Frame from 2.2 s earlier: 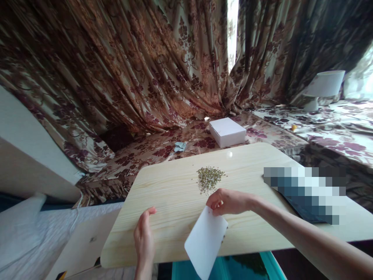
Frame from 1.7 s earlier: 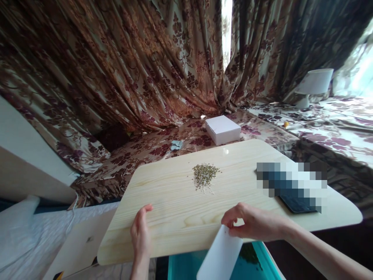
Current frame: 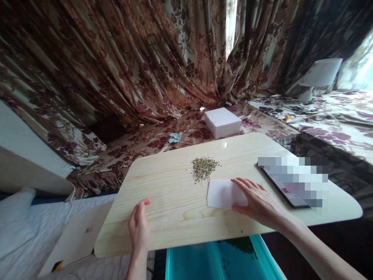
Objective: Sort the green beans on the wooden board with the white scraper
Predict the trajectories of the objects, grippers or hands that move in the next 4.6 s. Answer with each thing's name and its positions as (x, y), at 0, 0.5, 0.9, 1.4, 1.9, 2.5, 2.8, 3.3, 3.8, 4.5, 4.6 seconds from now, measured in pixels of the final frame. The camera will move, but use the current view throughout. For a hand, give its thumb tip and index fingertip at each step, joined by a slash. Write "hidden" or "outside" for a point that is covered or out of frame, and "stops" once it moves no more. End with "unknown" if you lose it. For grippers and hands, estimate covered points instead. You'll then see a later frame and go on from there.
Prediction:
white plastic scraper: (226, 194) (236, 195) (261, 212) (233, 176) (231, 177) (223, 195) (215, 221) (224, 180) (219, 179) (223, 188) (221, 191)
right hand: (236, 202)/(230, 181) (245, 187)/(239, 176) (268, 199)/(262, 192) (243, 172)/(243, 168) (241, 173)/(240, 169) (232, 190)/(233, 185) (221, 211)/(219, 209) (236, 180)/(235, 178) (228, 180)/(226, 177) (232, 183)/(234, 181) (229, 186)/(232, 184)

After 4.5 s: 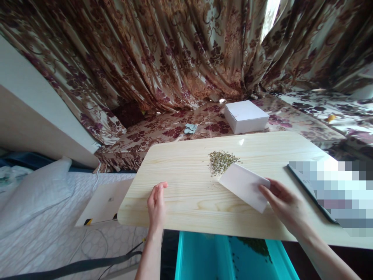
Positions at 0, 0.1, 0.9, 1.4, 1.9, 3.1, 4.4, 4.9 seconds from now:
white plastic scraper: (244, 186) (241, 189) (241, 187) (222, 190) (227, 207) (256, 176) (277, 187) (280, 196)
right hand: (258, 183)/(259, 181) (255, 186)/(256, 184) (253, 186)/(255, 182) (232, 184)/(232, 181) (239, 204)/(235, 196) (274, 177)/(268, 173) (298, 188)/(295, 185) (308, 200)/(303, 191)

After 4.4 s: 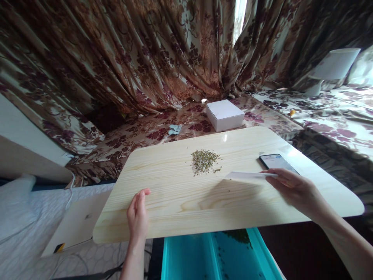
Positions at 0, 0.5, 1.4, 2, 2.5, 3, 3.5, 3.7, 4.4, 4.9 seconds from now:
white plastic scraper: (249, 178) (251, 186) (252, 201) (244, 165) (240, 166) (243, 172) (241, 174) (235, 173) (234, 200) (244, 173)
right hand: (265, 177)/(264, 174) (272, 186)/(269, 179) (265, 192)/(260, 186) (256, 162)/(256, 159) (252, 162)/(252, 160) (254, 166)/(253, 164) (251, 167)/(250, 165) (245, 165)/(243, 164) (239, 185)/(236, 184) (255, 167)/(256, 163)

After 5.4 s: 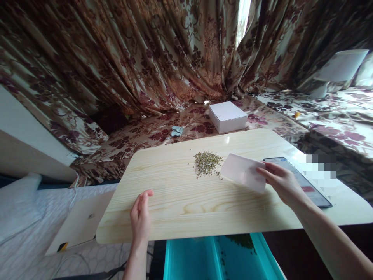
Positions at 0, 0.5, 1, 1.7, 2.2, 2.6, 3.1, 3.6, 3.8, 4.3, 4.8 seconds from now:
white plastic scraper: (243, 173) (245, 170) (243, 172) (246, 178) (244, 176) (243, 174) (240, 174) (234, 170) (230, 170) (232, 182) (248, 219)
right hand: (253, 167)/(255, 163) (257, 166)/(257, 163) (254, 166)/(254, 164) (256, 170)/(255, 166) (254, 169)/(253, 165) (254, 168)/(254, 164) (251, 168)/(250, 164) (243, 164)/(242, 161) (238, 163)/(238, 161) (237, 172)/(236, 172) (256, 201)/(250, 197)

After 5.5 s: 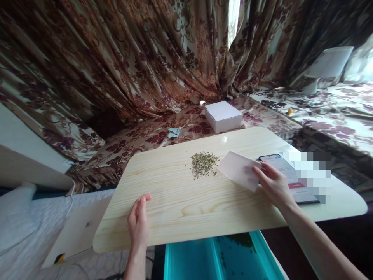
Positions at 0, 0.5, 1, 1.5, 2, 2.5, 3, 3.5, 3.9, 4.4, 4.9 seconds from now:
white plastic scraper: (240, 170) (238, 171) (237, 171) (237, 173) (238, 173) (253, 174) (249, 170) (243, 161) (234, 168) (235, 175) (239, 177)
left hand: (144, 198)/(149, 197) (149, 196)/(152, 195) stops
right hand: (251, 166)/(251, 162) (250, 167)/(249, 162) (249, 167)/(249, 163) (248, 168)/(248, 164) (250, 167)/(248, 163) (267, 172)/(267, 166) (263, 174)/(263, 167) (254, 161)/(254, 155) (245, 163)/(245, 159) (246, 168)/(245, 163) (249, 169)/(249, 165)

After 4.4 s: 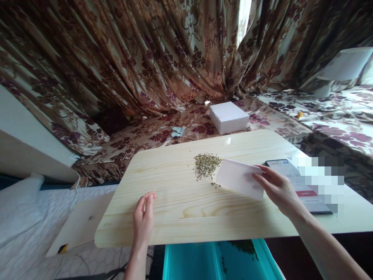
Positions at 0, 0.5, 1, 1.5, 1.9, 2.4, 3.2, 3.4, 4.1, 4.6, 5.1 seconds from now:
white plastic scraper: (240, 179) (243, 181) (243, 182) (239, 182) (235, 180) (229, 181) (247, 190) (245, 182) (238, 181) stops
right hand: (251, 172)/(251, 167) (255, 174)/(255, 169) (253, 175)/(253, 170) (251, 175)/(249, 169) (244, 172)/(243, 167) (236, 171)/(234, 167) (260, 184)/(255, 176) (259, 177)/(258, 171) (250, 175)/(249, 170) stops

